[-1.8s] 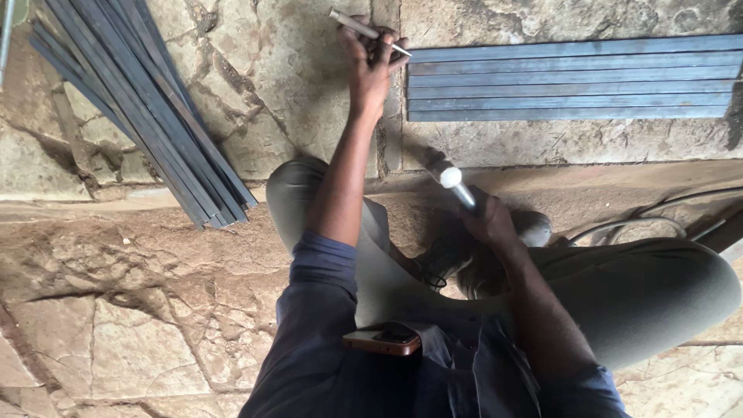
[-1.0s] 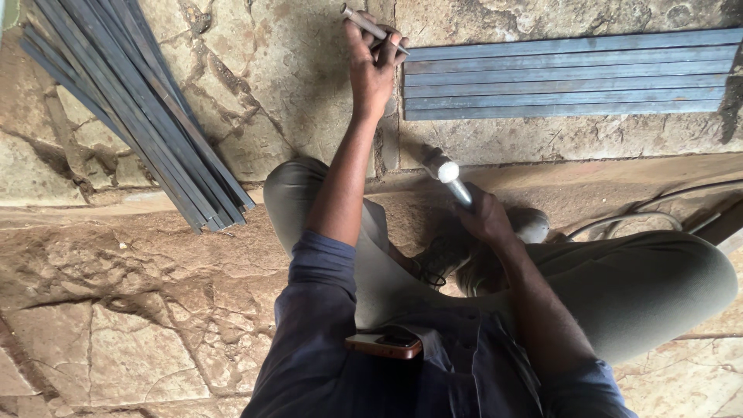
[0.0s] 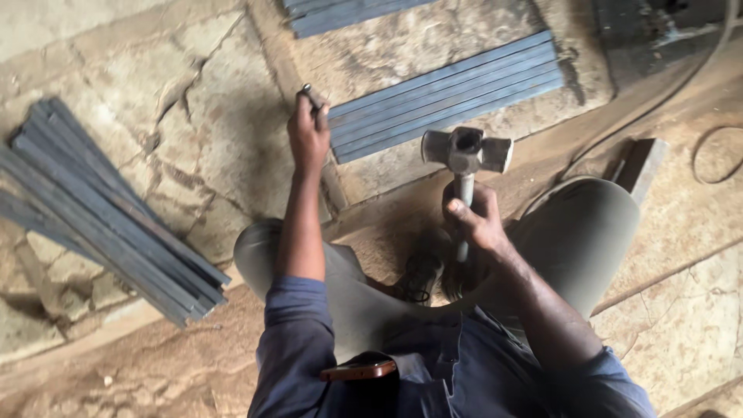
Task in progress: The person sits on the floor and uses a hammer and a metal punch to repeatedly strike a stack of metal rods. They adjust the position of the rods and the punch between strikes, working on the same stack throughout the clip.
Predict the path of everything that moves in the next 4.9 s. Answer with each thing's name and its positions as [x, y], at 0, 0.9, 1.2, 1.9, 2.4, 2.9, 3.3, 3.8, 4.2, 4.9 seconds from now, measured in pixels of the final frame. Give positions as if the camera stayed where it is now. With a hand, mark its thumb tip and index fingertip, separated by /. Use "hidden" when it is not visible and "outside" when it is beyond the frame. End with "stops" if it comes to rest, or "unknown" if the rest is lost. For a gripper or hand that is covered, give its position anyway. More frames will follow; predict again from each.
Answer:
steel hammer with metal handle: [463, 189] [378, 106] [402, 173] [420, 178] [420, 179] [420, 180] [542, 122] [403, 125] [444, 173] [440, 169]
pointed metal punch: [312, 100] [326, 100] [302, 102] [295, 109] [295, 109] [299, 109] [315, 102] [327, 104] [290, 112] [298, 117]
left hand: [324, 105]/[318, 100] [331, 106]/[326, 97] [313, 106]/[310, 103] [307, 108]/[298, 102] [307, 108]/[298, 102] [312, 108]/[303, 103] [323, 107]/[319, 99] [331, 107]/[329, 95] [302, 110]/[291, 104] [310, 115]/[299, 108]
right hand: [452, 204]/[451, 205] [388, 129]/[398, 118] [399, 202]/[408, 205] [414, 192]/[421, 206] [411, 193]/[419, 206] [415, 192]/[423, 204] [480, 162]/[474, 157] [397, 151]/[413, 158] [429, 193]/[439, 203] [425, 189]/[436, 198]

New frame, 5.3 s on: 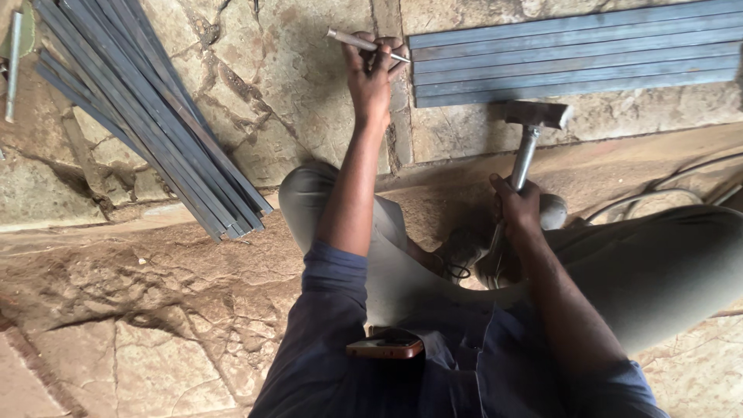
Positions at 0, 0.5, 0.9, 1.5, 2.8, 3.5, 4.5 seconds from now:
steel hammer with metal handle: [524, 160] [520, 167] [520, 168] [520, 166] outside [530, 168] [525, 149]
pointed metal punch: [367, 46] [371, 46] [381, 51] [380, 50] [428, 58] [355, 53] [379, 52]
left hand: [381, 50]/[370, 35] [386, 47]/[377, 35] [397, 54]/[389, 41] [395, 55]/[388, 43] [424, 65]/[434, 51] [374, 51]/[365, 46] [397, 53]/[386, 43]
right hand: [493, 177]/[502, 192] [487, 179]/[494, 191] [487, 177]/[495, 189] [487, 175]/[494, 190] [731, 137]/[709, 141] [515, 176]/[515, 194] [502, 164]/[506, 182]

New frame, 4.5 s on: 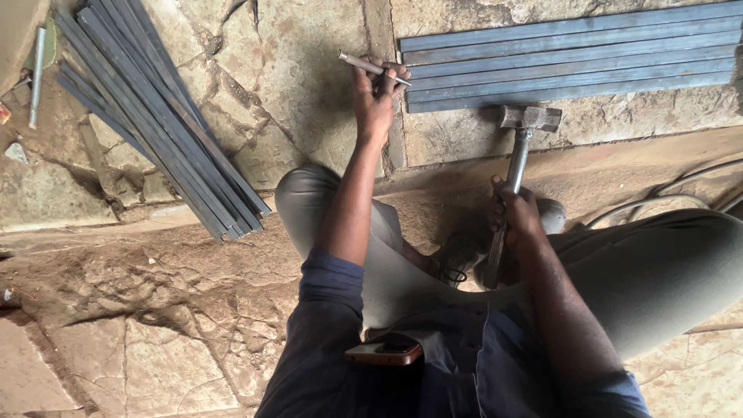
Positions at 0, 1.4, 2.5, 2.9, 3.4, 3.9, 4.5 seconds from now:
steel hammer with metal handle: [518, 164] [508, 159] [526, 161] [525, 163] [539, 168] [656, 118] [526, 177]
pointed metal punch: [374, 70] [405, 73] [385, 75] [385, 77] [407, 77] [456, 83] [368, 77]
left hand: [391, 71]/[381, 61] [420, 78]/[420, 72] [399, 76]/[392, 67] [402, 78]/[394, 71] [418, 83]/[418, 80] [443, 89]/[449, 78] [387, 74]/[382, 70]
right hand: [495, 178]/[500, 196] [493, 175]/[497, 190] [519, 167]/[510, 186] [518, 168]/[510, 187] [537, 181]/[521, 194] [541, 147]/[540, 151] [516, 184]/[512, 203]

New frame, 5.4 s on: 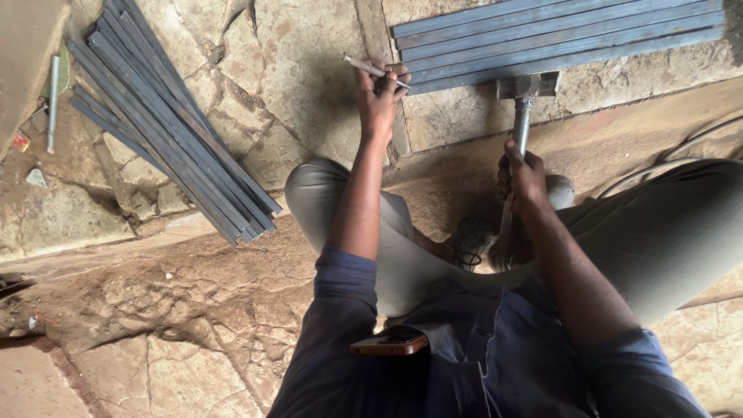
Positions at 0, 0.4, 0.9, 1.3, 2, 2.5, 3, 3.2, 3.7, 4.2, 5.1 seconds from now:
steel hammer with metal handle: [520, 134] [520, 134] [520, 135] [517, 135] [705, 131] [488, 127] [486, 187] [470, 205] [474, 225] [501, 194] [501, 194]
pointed metal punch: [376, 72] [377, 72] [378, 73] [384, 72] [417, 75] [418, 64] [353, 79] [370, 113] [458, 156] [657, 66] [611, 44]
set of six flat blue metal bars: [557, 37] [557, 37] [557, 37] [557, 37] [557, 37] [557, 37] [557, 37] [557, 37] [557, 37] [557, 37] outside
left hand: [390, 74]/[384, 65] [391, 74]/[384, 66] [393, 76]/[386, 67] [397, 76]/[394, 66] [416, 78]/[422, 66] [415, 72]/[418, 56] [371, 81]/[362, 76] [376, 98]/[367, 99] [456, 159]/[456, 162] [557, 97]/[551, 82] [609, 3]/outside
right hand: [510, 140]/[506, 162] [508, 142]/[506, 162] [508, 143]/[505, 163] [506, 144]/[504, 165] [683, 168]/[628, 133] [482, 147]/[487, 173] [471, 208]/[477, 209] [456, 209]/[458, 215] [479, 189]/[483, 179] [684, 46]/[673, 52] [598, 56]/[595, 36]

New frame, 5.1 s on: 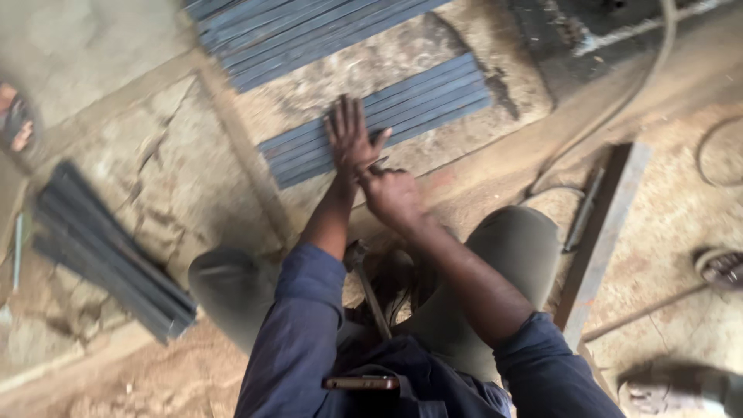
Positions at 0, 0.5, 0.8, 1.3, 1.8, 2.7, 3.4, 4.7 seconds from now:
pointed metal punch: [374, 170] [368, 150] hidden hidden hidden [332, 212] [332, 219] [334, 235]
set of six flat blue metal bars: [374, 121] [366, 126] [361, 131] [369, 140] [369, 130] [375, 136] [375, 135] [361, 156]
left hand: [389, 127]/[353, 94] [402, 146]/[375, 99] [400, 176]/[381, 134] [406, 174]/[392, 131] [390, 157]/[361, 105] [386, 166]/[347, 119] [371, 174]/[328, 126] [355, 193]/[315, 150]
right hand: [368, 180]/[361, 167] [356, 174]/[348, 156] [351, 170]/[349, 155] [350, 177]/[351, 161] [345, 186]/[341, 166] [334, 224]/[327, 208] [331, 231]/[324, 216] [337, 244]/[325, 229]

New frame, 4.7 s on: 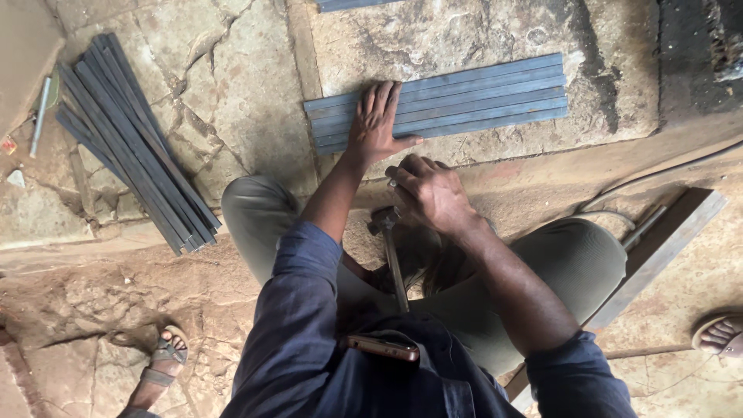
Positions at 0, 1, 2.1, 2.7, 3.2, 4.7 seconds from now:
steel hammer with metal handle: [391, 252] [391, 252] [391, 252] [391, 252] [392, 233] [392, 181]
pointed metal punch: [396, 181] [386, 191] [384, 173] [327, 166] [288, 65] [295, 71]
set of six flat blue metal bars: [437, 103] [364, 113] [348, 104] stops
left hand: [421, 142]/[395, 81] [349, 153]/[320, 93] [355, 171]/[328, 130] [337, 165]/[334, 157] [291, 59]/[283, 54] [306, 71]/[293, 65]
right hand: [396, 192]/[389, 173] [385, 207]/[377, 191] [387, 187]/[383, 174] [378, 225]/[379, 213] [386, 243]/[395, 207] [383, 182]/[394, 173]

